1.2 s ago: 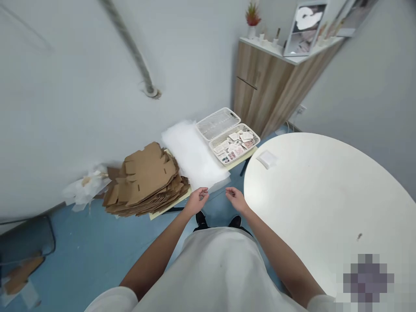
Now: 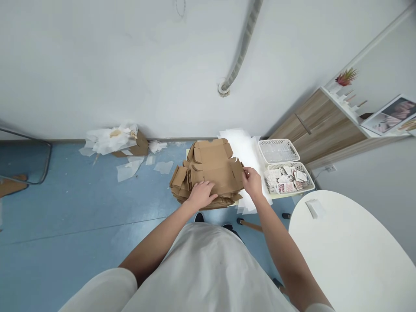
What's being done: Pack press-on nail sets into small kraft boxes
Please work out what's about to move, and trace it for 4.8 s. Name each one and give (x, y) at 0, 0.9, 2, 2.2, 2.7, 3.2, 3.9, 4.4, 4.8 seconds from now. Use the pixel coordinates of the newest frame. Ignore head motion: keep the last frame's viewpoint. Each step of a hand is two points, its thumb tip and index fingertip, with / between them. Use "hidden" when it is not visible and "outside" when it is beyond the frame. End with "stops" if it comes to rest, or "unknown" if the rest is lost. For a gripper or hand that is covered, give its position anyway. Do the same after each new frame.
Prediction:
small kraft cardboard box: (216, 169) (220, 175) (336, 238) (359, 273) (355, 299) (363, 286) (353, 278) (350, 278) (354, 280)
left hand: (217, 195)/(215, 186) (214, 198)/(218, 199) (286, 220)/(289, 201) (309, 240)/(312, 223) (321, 259)/(317, 251) (326, 251)/(326, 244) (309, 262)/(315, 265) (312, 265)/(323, 264) (312, 267)/(337, 265)

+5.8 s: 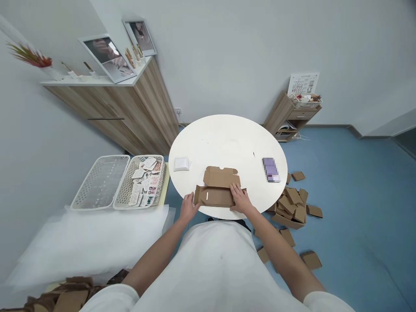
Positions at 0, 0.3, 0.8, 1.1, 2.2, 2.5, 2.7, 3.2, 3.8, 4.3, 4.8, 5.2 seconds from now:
small kraft cardboard box: (220, 188) (219, 188) (219, 188) (217, 189) (215, 190) (217, 190) (219, 189) (218, 189) (217, 186) (224, 184) (237, 170) (235, 166)
left hand: (198, 204)/(194, 193) (199, 197)/(199, 194) (209, 198)/(204, 192) (205, 197)/(203, 197) (209, 215)/(205, 186) (210, 213)/(205, 186) (212, 213)/(207, 186) (212, 213)/(207, 186) (212, 203)/(203, 185) (215, 197)/(213, 192) (226, 180)/(222, 178) (226, 180)/(220, 176)
right hand: (231, 210)/(229, 186) (230, 209)/(228, 186) (225, 212)/(225, 186) (224, 216)/(226, 186) (224, 216)/(223, 187) (234, 202)/(244, 185) (243, 197)/(244, 193) (232, 201)/(233, 201) (229, 199)/(234, 200) (236, 200)/(236, 193) (247, 188)/(246, 181) (246, 186)/(248, 176)

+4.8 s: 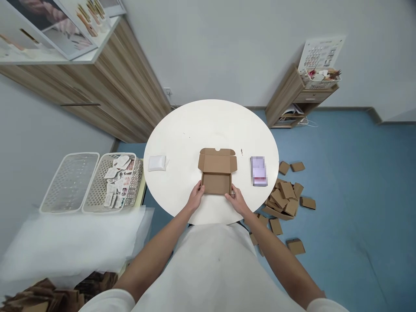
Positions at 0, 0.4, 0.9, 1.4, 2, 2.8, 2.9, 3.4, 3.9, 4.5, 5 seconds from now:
small kraft cardboard box: (217, 172) (216, 167) (215, 166) (215, 166) (215, 166) (215, 166) (215, 166) (215, 166) (208, 170) (210, 169) (210, 178)
white foam-wrapped packet: (157, 163) (157, 163) (157, 163) (158, 163) (168, 177) (214, 178) (215, 177) (214, 178) (208, 182) stops
left hand: (203, 185)/(202, 179) (204, 185)/(200, 178) (170, 184)/(167, 180) (151, 166)/(148, 160) (162, 182)/(161, 176) (206, 182)/(207, 175) (207, 183)/(208, 174) (207, 191)/(210, 183) (200, 186)/(195, 176) (183, 160)/(195, 165) (181, 168)/(196, 167)
right hand: (226, 194)/(229, 184) (226, 191)/(232, 178) (199, 191)/(200, 183) (162, 167)/(171, 163) (172, 177)/(177, 172) (222, 183)/(221, 177) (224, 183)/(222, 177) (223, 187)/(218, 181) (220, 190)/(219, 179) unknown

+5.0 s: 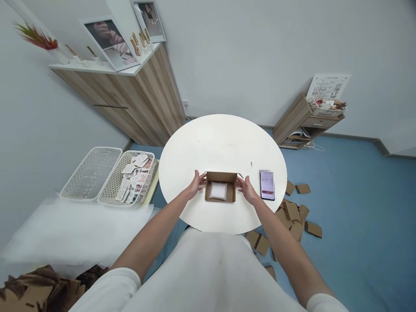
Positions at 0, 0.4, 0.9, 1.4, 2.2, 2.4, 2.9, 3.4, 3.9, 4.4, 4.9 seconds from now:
small kraft cardboard box: (220, 186) (222, 192) (220, 193) (218, 197) (213, 195) (213, 196) (212, 195) (209, 203) (217, 202) (221, 206) (219, 206)
left hand: (196, 172)/(209, 174) (207, 190)/(210, 188) (213, 206)/(210, 197) (205, 214)/(207, 193) (199, 194)/(200, 184) (198, 195)/(201, 185) (196, 191)/(198, 188) (195, 198)/(198, 192) (202, 211)/(203, 196) (212, 213)/(206, 199) (211, 213)/(207, 199)
right hand: (248, 177)/(233, 177) (239, 194)/(234, 190) (229, 208)/(229, 201) (223, 219)/(230, 201) (230, 194)/(225, 195) (229, 194)/(225, 194) (229, 199)/(229, 192) (223, 204)/(223, 200) (225, 216)/(232, 202) (230, 215)/(238, 209) (228, 216)/(232, 205)

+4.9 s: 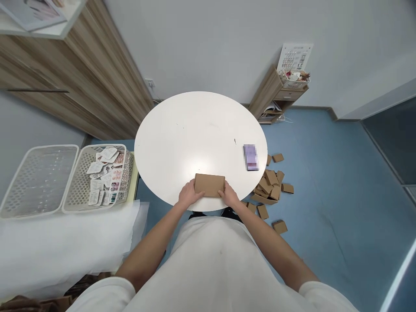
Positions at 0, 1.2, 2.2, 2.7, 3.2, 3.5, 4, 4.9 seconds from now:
small kraft cardboard box: (209, 185) (310, 187) hidden hidden hidden hidden hidden hidden
left hand: (203, 193)/(196, 181) (300, 196)/(295, 183) (230, 193)/(224, 189) (220, 196)/(215, 191) (219, 184)/(215, 181) (206, 180)/(203, 176) (147, 190)/(146, 184) (121, 187)/(117, 181)
right hand: (220, 192)/(222, 181) (320, 198)/(325, 196) (257, 185)/(253, 177) (245, 174)/(247, 166) (242, 166)/(245, 158) (226, 169)/(225, 159) (167, 178)/(165, 168) (122, 177)/(119, 173)

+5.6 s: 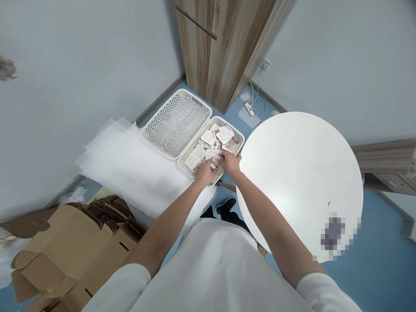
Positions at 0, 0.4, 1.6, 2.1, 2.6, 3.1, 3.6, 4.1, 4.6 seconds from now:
pink press-on nail set: (215, 158) (215, 157) (260, 187) (299, 221) (306, 225) (301, 220) (301, 222) (306, 221) (290, 228)
left hand: (216, 169)/(213, 160) (214, 167)/(210, 156) (252, 185)/(249, 185) (294, 217)/(289, 215) (305, 225)/(296, 218) (300, 216)/(293, 211) (300, 214)/(294, 209) (301, 226)/(296, 222) (286, 223)/(280, 223)
right hand: (222, 159)/(220, 158) (222, 156)/(222, 156) (278, 188)/(269, 185) (313, 222)/(305, 212) (313, 231)/(308, 228) (303, 231)/(308, 215) (304, 230)/(305, 214) (314, 230)/(310, 222) (296, 227)/(294, 217)

